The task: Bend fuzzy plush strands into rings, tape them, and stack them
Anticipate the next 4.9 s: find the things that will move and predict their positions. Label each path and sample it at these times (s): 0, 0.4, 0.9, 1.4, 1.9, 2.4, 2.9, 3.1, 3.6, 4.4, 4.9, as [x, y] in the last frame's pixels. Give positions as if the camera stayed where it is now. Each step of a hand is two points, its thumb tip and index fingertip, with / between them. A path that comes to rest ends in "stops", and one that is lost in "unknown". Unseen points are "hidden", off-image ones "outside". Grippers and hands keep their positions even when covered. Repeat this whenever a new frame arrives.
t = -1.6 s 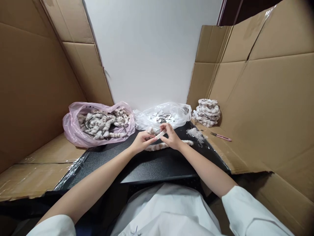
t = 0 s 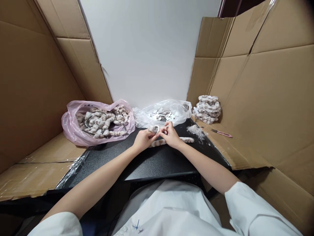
white tape roll: [156, 130] [156, 136] [156, 137] [155, 137] [151, 136] [152, 135] [151, 135] [150, 134] [146, 136] [141, 135] [138, 135]
strip of white tape: hidden hidden hidden hidden [165, 131] [164, 130] [157, 133] [156, 133] [160, 127] [167, 118] [166, 124]
left hand: [159, 135]/[156, 139] [158, 139]/[155, 141] [158, 139]/[156, 140] [157, 142]/[152, 146] [154, 134]/[151, 140] [155, 136]/[153, 140] [154, 134]/[152, 139] [154, 131]/[149, 139] [148, 127]/[143, 136] [154, 134]/[152, 136] [160, 129]/[156, 133]
right hand: [160, 133]/[165, 127] [160, 133]/[165, 128] [158, 139]/[160, 137] [162, 131]/[163, 133] [176, 128]/[178, 130] [164, 128]/[166, 124] [158, 134]/[161, 135] [158, 132]/[160, 133] [170, 137]/[172, 140] [169, 120]/[168, 110] [161, 129]/[170, 112]

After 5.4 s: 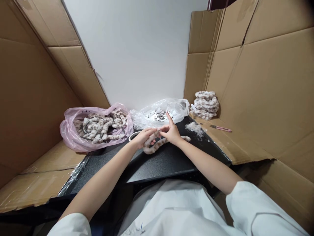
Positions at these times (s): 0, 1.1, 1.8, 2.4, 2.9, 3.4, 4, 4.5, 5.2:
white and brown plush strand: [157, 146] [157, 147] [157, 147] [157, 147] [157, 147] [157, 147] [157, 146] [166, 138] [174, 144]
strip of white tape: [160, 130] [160, 136] [173, 126] [155, 131] [156, 131] [156, 132] [157, 131] [160, 142] [179, 146]
left hand: [158, 129]/[158, 133] [157, 132]/[153, 134] [158, 131]/[155, 131] [156, 129]/[153, 130] [157, 129]/[153, 131] [157, 130]/[155, 132] [157, 130]/[155, 131] [165, 132]/[163, 134] [171, 147]/[171, 150]
right hand: [159, 133]/[166, 113] [158, 133]/[166, 113] [170, 120]/[170, 122] [155, 131]/[160, 135] [156, 131]/[161, 135] [156, 131]/[161, 135] [156, 132]/[161, 136] [159, 116]/[157, 119] [167, 141]/[170, 149]

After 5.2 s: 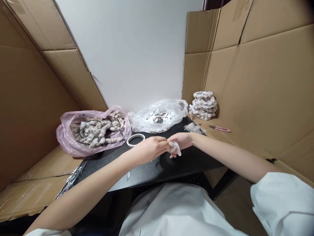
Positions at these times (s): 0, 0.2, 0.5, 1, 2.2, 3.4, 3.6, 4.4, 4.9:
white and brown plush strand: [173, 147] [173, 149] [171, 149] [167, 145] [166, 146] [162, 143] [161, 143] [162, 143] [157, 147]
strip of white tape: [177, 148] [177, 151] [171, 152] [164, 143] [164, 144] [157, 137] [157, 138] [157, 139] [156, 141]
left hand: [169, 150]/[169, 153] [170, 153]/[169, 155] [166, 154]/[169, 155] [163, 149]/[164, 150] [161, 149]/[164, 150] [160, 143]/[158, 144] [160, 144]/[159, 144] [160, 142]/[157, 147] [156, 141]/[156, 144]
right hand: [165, 143]/[168, 152] [166, 150]/[168, 159] [163, 148]/[163, 148] [160, 142]/[162, 142] [162, 142]/[162, 137] [157, 138]/[162, 134] [156, 139]/[160, 134] [159, 143]/[162, 139] [160, 144]/[163, 140]

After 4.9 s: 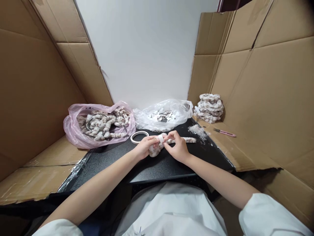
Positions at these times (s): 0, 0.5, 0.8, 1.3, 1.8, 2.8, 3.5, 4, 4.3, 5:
white and brown plush strand: [161, 146] [161, 144] [167, 141] [166, 143] [166, 143] [166, 142] [168, 140] [164, 143] [161, 143] [159, 145]
strip of white tape: [161, 139] [160, 142] [164, 147] [166, 152] [167, 148] [166, 140] [162, 135] [160, 137] [159, 140] [158, 142]
right hand: [165, 143]/[168, 138] [166, 143]/[166, 138] [165, 131]/[163, 132] [160, 139]/[163, 144] [159, 138]/[161, 138] [163, 135]/[165, 137] [163, 139]/[165, 141] [163, 140]/[164, 143] [162, 141]/[161, 143] [162, 144]/[160, 146]

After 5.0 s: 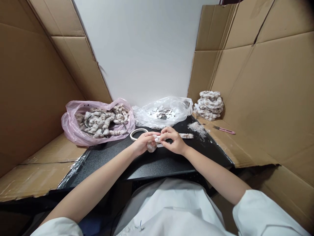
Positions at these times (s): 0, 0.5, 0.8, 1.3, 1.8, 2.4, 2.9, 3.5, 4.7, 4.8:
white and brown plush strand: [159, 142] [160, 141] [161, 138] [162, 139] [164, 140] [159, 150] [158, 156] [159, 157] [158, 153] [158, 151]
strip of white tape: [158, 140] [159, 140] [161, 141] [163, 144] [164, 142] [160, 130] [160, 137] [161, 136] [158, 132] hidden
left hand: [159, 138]/[160, 136] [161, 140]/[159, 135] [161, 140]/[159, 137] [158, 140]/[158, 141] [159, 139]/[158, 141] [160, 135]/[161, 139] [160, 139]/[157, 143] [161, 140]/[157, 146] [157, 131]/[154, 141] [154, 127]/[155, 137]
right hand: [161, 142]/[160, 143] [163, 138]/[161, 137] [161, 137]/[161, 137] [159, 138]/[161, 137] [161, 135]/[163, 136] [164, 134]/[166, 126] [160, 137]/[158, 136] [162, 135]/[160, 133] [163, 130]/[163, 132] [163, 130]/[162, 133]

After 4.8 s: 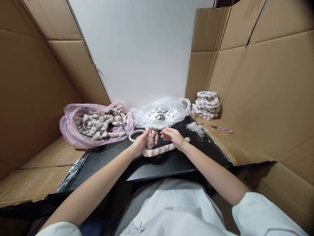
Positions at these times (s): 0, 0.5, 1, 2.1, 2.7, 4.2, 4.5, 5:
white and brown plush strand: [157, 151] [158, 155] [161, 138] [162, 137] [157, 147] [172, 144] [162, 156] [160, 157]
left hand: [152, 128]/[153, 138] [146, 126]/[154, 131] [151, 129]/[153, 132] [149, 127]/[149, 123] [158, 140]/[160, 139] [160, 134]/[156, 133] [158, 133]/[153, 131] [157, 133]/[158, 133]
right hand: [161, 131]/[161, 134] [156, 163]/[158, 153] [165, 138]/[161, 137] [178, 119]/[176, 121] [158, 139]/[155, 136] [190, 114]/[190, 117] [162, 133]/[162, 131] [159, 136]/[159, 134]

